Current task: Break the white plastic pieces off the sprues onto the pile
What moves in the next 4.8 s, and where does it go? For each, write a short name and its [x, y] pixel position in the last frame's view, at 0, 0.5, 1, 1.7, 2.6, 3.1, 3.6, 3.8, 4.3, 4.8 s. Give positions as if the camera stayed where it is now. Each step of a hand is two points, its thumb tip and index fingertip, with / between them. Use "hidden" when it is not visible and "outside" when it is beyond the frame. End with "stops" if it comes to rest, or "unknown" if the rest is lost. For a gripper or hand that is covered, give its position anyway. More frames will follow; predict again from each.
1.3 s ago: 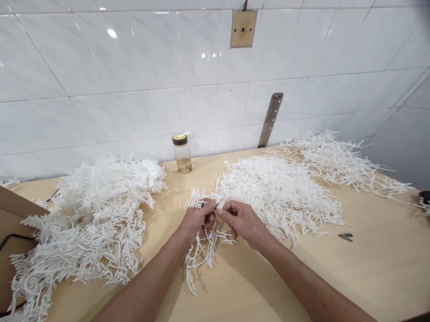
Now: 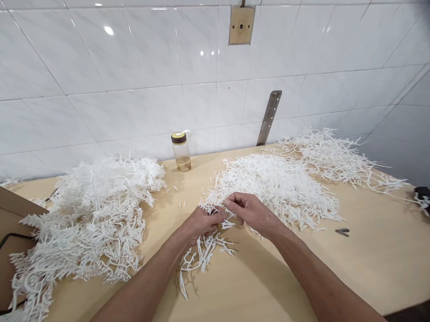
left hand: [234, 215]/[219, 220] [238, 224]/[225, 225] [228, 211]/[222, 217] [231, 215]/[223, 218] [229, 213]/[221, 217] [229, 218]/[224, 216] [229, 215]/[222, 215] [230, 216]/[223, 216] [232, 209]/[218, 217] [228, 207]/[215, 213]
right hand: [224, 202]/[226, 211] [225, 202]/[228, 209] [224, 203]/[222, 206] [230, 208]/[232, 214] [233, 205]/[232, 211] [233, 205]/[232, 211] [232, 206]/[231, 211] [232, 205]/[231, 211] [231, 205]/[230, 211] [227, 202]/[225, 207]

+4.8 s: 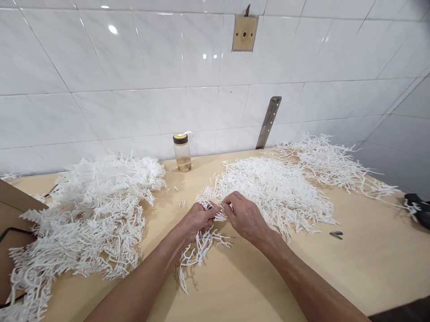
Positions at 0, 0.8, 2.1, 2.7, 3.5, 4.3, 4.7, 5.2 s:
left hand: [228, 207]/[214, 213] [226, 207]/[213, 219] [226, 209]/[213, 221] [230, 212]/[219, 218] [224, 207]/[210, 220] stops
right hand: [227, 203]/[225, 207] [225, 203]/[224, 209] [226, 208]/[228, 216] [239, 198]/[236, 204] [224, 208]/[224, 213] [224, 208]/[226, 215] [225, 209]/[226, 216] [224, 208]/[221, 211]

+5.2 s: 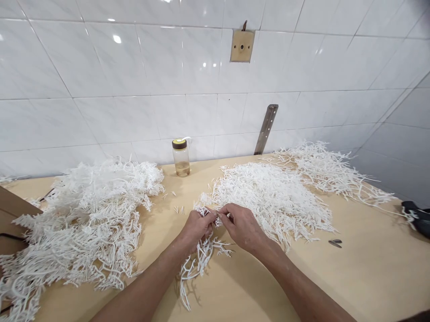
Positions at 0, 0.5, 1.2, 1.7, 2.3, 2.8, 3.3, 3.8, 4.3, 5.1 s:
left hand: [219, 214]/[208, 228] [217, 213]/[215, 221] [221, 208]/[213, 216] [219, 210]/[217, 218] [220, 210]/[216, 221] [219, 212]/[213, 219] [219, 208]/[211, 218] [219, 208]/[213, 218] [220, 211]/[216, 219] [211, 206]/[208, 216]
right hand: [222, 215]/[219, 218] [222, 219]/[222, 225] [233, 202]/[233, 204] [222, 216]/[222, 223] [223, 218]/[222, 222] [217, 223]/[216, 232] [228, 208]/[229, 211] [222, 211]/[220, 212] [219, 219]/[221, 225] [216, 229]/[216, 232]

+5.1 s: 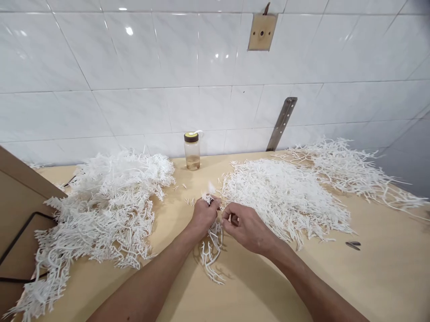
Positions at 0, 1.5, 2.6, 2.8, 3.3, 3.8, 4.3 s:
right hand: [228, 220]/[227, 224] [228, 213]/[229, 216] [227, 215]/[228, 218] [227, 214]/[227, 217] [221, 229]/[220, 233] [236, 203]/[233, 202] [241, 202]/[238, 199]

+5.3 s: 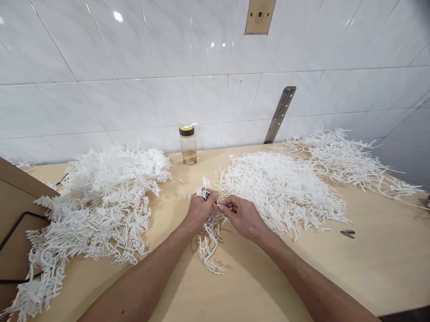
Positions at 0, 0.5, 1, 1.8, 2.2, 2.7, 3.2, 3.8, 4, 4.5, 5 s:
white plastic sprue bunch: [210, 226] [211, 226] [212, 229] [205, 224] [204, 223] [204, 224] [207, 234] [210, 237] [211, 233] [211, 228] [210, 230]
left hand: [219, 192]/[215, 203] [219, 193]/[216, 203] [221, 194]/[217, 201] [221, 190]/[219, 207] [214, 185]/[217, 200] [215, 184]/[220, 196] [236, 208]/[234, 225] [239, 206]/[235, 227] [236, 200]/[235, 218] [231, 194]/[224, 208] [230, 195]/[224, 205]
right hand: [222, 207]/[221, 209] [223, 206]/[222, 210] [221, 213]/[215, 218] [246, 188]/[246, 188] [241, 191]/[240, 193] [228, 211]/[227, 220] [237, 190]/[232, 187] [235, 194]/[236, 201] [237, 191]/[238, 200] [235, 191]/[237, 199] [232, 196]/[232, 202]

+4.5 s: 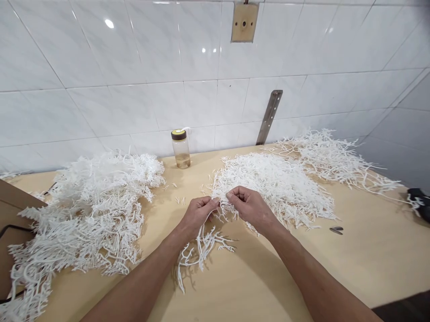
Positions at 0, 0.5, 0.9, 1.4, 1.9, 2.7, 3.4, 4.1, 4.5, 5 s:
right hand: [227, 194]/[229, 202] [223, 199]/[225, 205] [226, 197]/[226, 202] [224, 199]/[226, 207] [225, 199]/[227, 209] [227, 201]/[226, 205] [225, 199]/[225, 205] [225, 203]/[226, 209] [226, 202]/[225, 208] [242, 190]/[242, 193]

